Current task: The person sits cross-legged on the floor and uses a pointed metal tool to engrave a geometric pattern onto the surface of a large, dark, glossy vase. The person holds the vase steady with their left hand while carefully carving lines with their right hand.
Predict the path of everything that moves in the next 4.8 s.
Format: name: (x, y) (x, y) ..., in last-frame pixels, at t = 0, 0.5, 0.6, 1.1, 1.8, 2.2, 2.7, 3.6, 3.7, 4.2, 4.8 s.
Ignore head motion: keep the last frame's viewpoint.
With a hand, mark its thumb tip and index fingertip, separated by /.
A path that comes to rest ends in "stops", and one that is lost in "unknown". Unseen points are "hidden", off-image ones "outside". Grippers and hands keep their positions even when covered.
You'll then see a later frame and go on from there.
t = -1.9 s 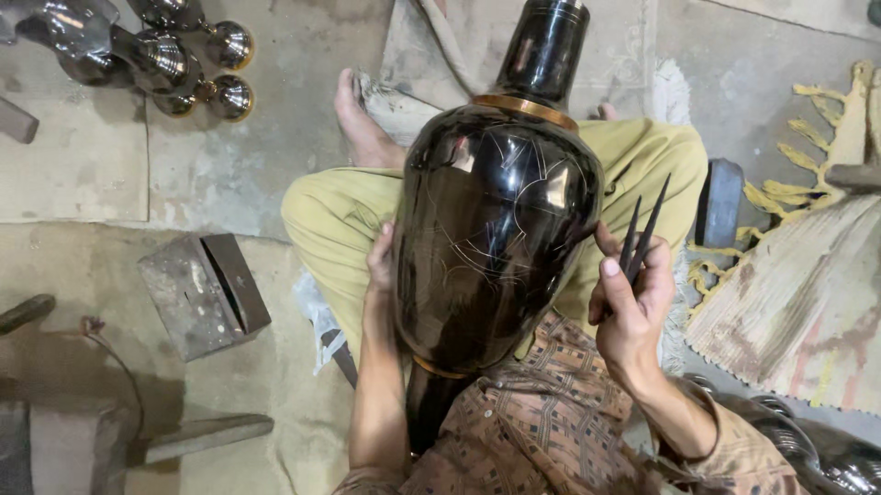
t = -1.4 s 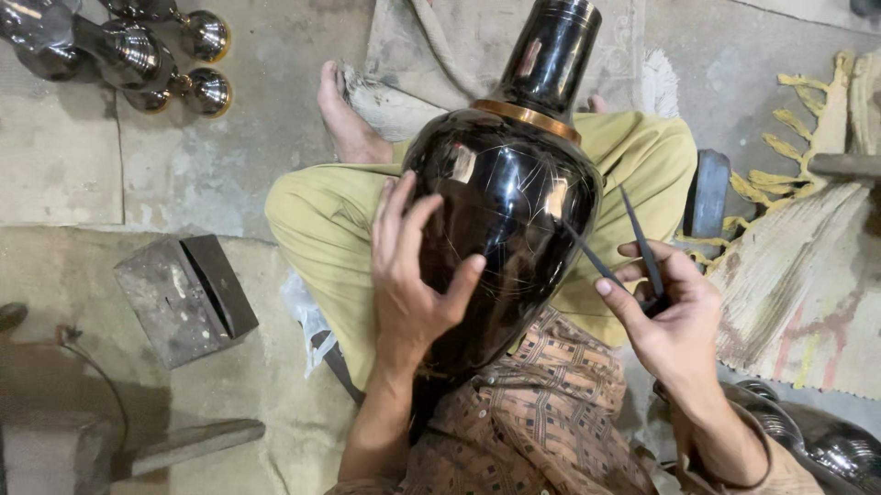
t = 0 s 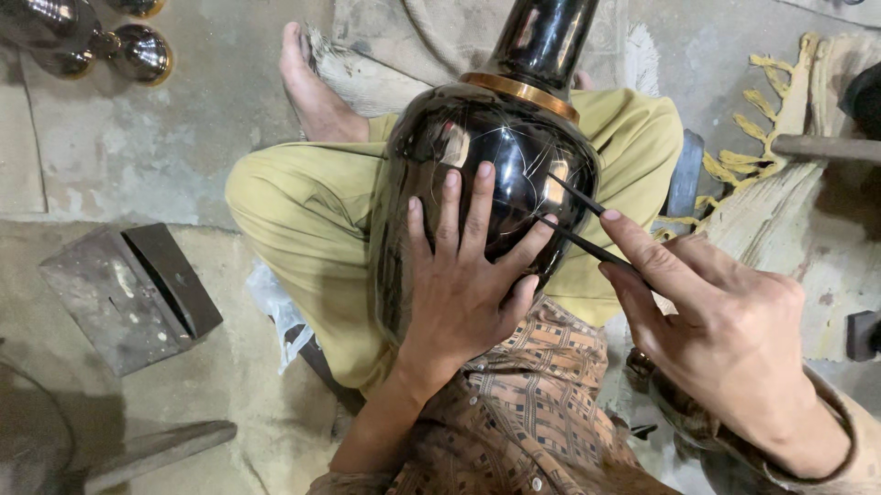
large glossy black vase with copper collar: (489, 203) (487, 205) (488, 205) (482, 208) (471, 208) (472, 205) (473, 205) (478, 205) (480, 200) stops
two-pronged metal divider compass: (613, 243) (598, 236) (596, 234) hidden hidden hidden (581, 269) (566, 268) (564, 269) (562, 271) (570, 262)
left hand: (534, 274)/(552, 217) (534, 275)/(553, 214) (535, 275)/(551, 212) (495, 263)/(471, 205) (488, 283)/(430, 199) (486, 282)/(430, 196) (487, 284)/(433, 195) (483, 283)/(424, 193) stops
right hand: (611, 274)/(610, 215) (611, 273)/(591, 208) (612, 271)/(590, 208) (633, 284)/(562, 210) (563, 278)/(500, 227) (549, 287)/(513, 232) (591, 299)/(521, 254) (621, 273)/(555, 231) (627, 270)/(553, 222) (594, 292)/(557, 226) (616, 268)/(559, 223)

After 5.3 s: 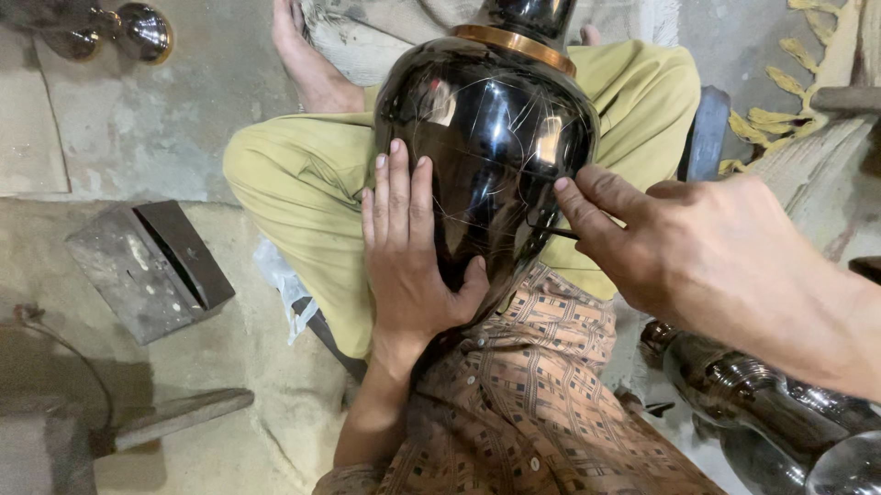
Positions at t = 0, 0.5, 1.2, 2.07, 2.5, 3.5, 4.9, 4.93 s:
large glossy black vase with copper collar: (483, 162) (481, 165) (482, 192) (478, 195) (482, 187) (476, 182) (494, 182) (495, 181)
two-pronged metal divider compass: (573, 227) (594, 220) (637, 133) (637, 184) (641, 216) (644, 224) (659, 243) (661, 243)
left hand: (476, 255)/(413, 155) (503, 256)/(407, 145) (403, 195)/(374, 115) (418, 199)/(375, 125) (522, 251)/(525, 207) (527, 253)/(553, 211) (483, 252)/(461, 171) (483, 253)/(467, 177)
right hand: (607, 227)/(547, 187) (571, 260)/(554, 179) (623, 129)/(596, 141) (617, 188)/(612, 166) (620, 240)/(654, 165) (631, 255)/(636, 179) (649, 272)/(667, 213) (649, 272)/(668, 212)

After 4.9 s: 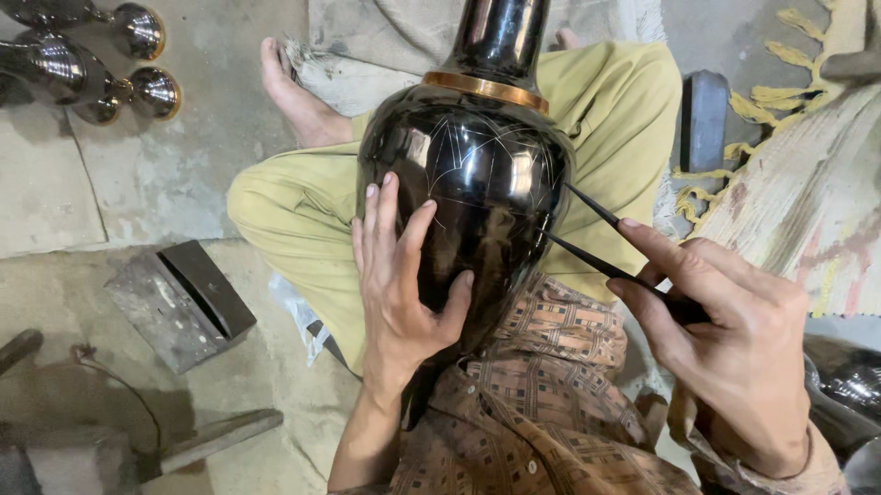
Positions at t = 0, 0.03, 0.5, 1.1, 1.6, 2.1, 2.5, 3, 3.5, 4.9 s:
large glossy black vase with copper collar: (463, 206) (464, 205) (464, 204) (466, 204) (466, 204) (465, 204) (455, 204) (444, 200) stops
two-pronged metal divider compass: (626, 256) (628, 255) (625, 246) (616, 242) (614, 245) (610, 245) (552, 216) (530, 218) (524, 215) (567, 227)
left hand: (462, 273)/(426, 202) (463, 274)/(433, 206) (526, 276)/(541, 226) (531, 273)/(545, 224) (533, 272)/(544, 226) (532, 272)/(543, 224) (496, 284)/(452, 189) (488, 267)/(398, 169) (484, 263)/(396, 169) (480, 268)/(391, 169)
right hand: (621, 284)/(629, 226) (621, 284)/(630, 224) (615, 276)/(628, 214) (608, 272)/(619, 207) (608, 272)/(615, 211) (603, 270)/(611, 210) (595, 245)/(557, 200) (530, 261)/(498, 234) (514, 255)/(495, 230) (632, 253)/(540, 233)

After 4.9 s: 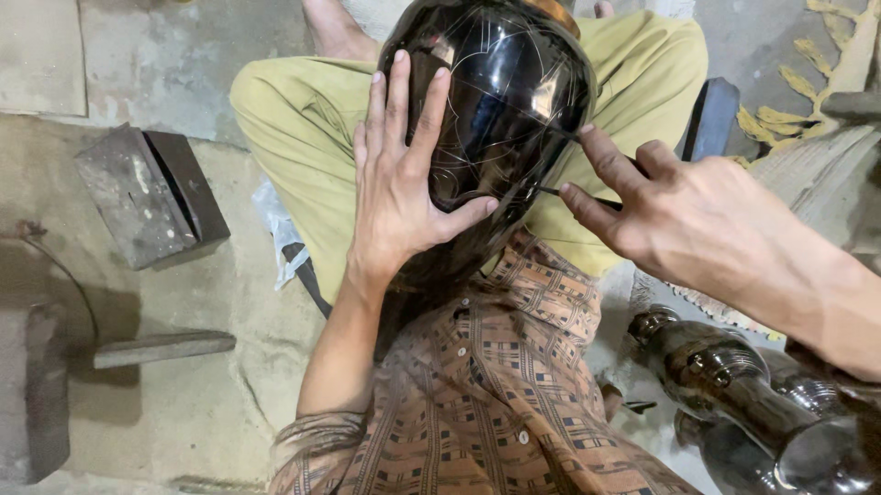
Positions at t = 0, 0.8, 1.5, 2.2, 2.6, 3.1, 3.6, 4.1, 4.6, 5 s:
large glossy black vase with copper collar: (479, 124) (483, 123) (485, 123) (486, 118) (487, 115) (486, 140) (478, 143) (482, 148) (494, 130) (493, 128)
two-pronged metal divider compass: (595, 176) (604, 187) (607, 173) (607, 173) (600, 171) (637, 60) (652, 64) (664, 83) (649, 155) (634, 146)
left hand: (499, 204)/(438, 70) (498, 203)/(437, 67) (497, 205)/(438, 68) (497, 202)/(434, 64) (496, 202)/(433, 62) (481, 192)/(404, 64) (353, 122)/(397, 107) (376, 111)/(361, 76) (527, 180)/(522, 141) (521, 186)/(562, 132)
right hand: (655, 211)/(566, 179) (640, 222)/(564, 184) (634, 194)/(577, 176) (655, 191)/(578, 180) (670, 193)/(572, 179) (620, 66)/(611, 62) (633, 71)/(623, 76) (642, 85)/(620, 87) (632, 183)/(655, 103) (624, 188)/(637, 120)

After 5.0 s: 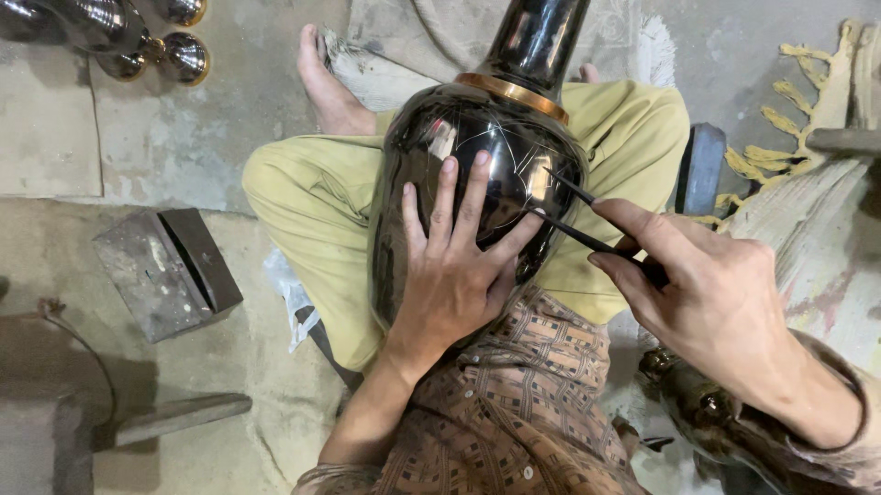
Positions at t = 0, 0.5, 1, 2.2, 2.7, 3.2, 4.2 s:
two-pronged metal divider compass: (606, 227) (597, 228) (585, 223) hidden (580, 252) (591, 253) (594, 245)
left hand: (509, 255)/(542, 210) (509, 256)/(540, 209) (506, 254)/(536, 210) (462, 262)/(405, 176) stops
right hand: (600, 263)/(606, 206) (593, 264)/(593, 203) (590, 255)/(579, 189) (546, 255)/(496, 222) (564, 292)/(517, 242) (626, 264)/(549, 256) (616, 257)/(551, 249)

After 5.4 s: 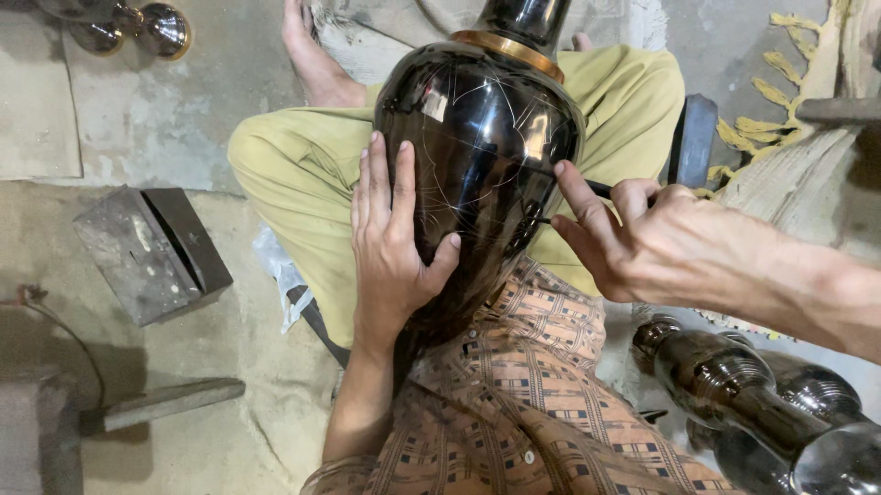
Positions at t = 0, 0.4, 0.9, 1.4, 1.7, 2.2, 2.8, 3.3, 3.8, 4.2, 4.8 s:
large glossy black vase with copper collar: (475, 169) (475, 179) (476, 186) (475, 188) (478, 187) (473, 189) (480, 191) (470, 181) (494, 171) stops
two-pronged metal divider compass: (595, 203) (637, 92) (600, 66) (615, 68) (630, 89) (621, 171) (622, 128) (617, 105) (652, 178) (649, 209) (648, 209)
left hand: (456, 231)/(401, 143) (456, 232)/(395, 143) (388, 224)/(362, 159) (360, 186)/(398, 174) (380, 199)/(372, 156) (479, 229)/(415, 140) (370, 172)/(400, 153) (397, 185)/(362, 136) (472, 191)/(441, 150) (548, 238)/(567, 193) (548, 235)/(569, 191)
right hand: (636, 215)/(567, 219) (609, 139)/(638, 18) (588, 80)/(568, 102) (598, 77)/(585, 78) (606, 95)/(585, 91) (607, 201)/(646, 108) (609, 134)/(612, 135) (607, 128)/(602, 130) (625, 202)/(663, 136) (624, 236)/(649, 176) (627, 236)/(649, 177)

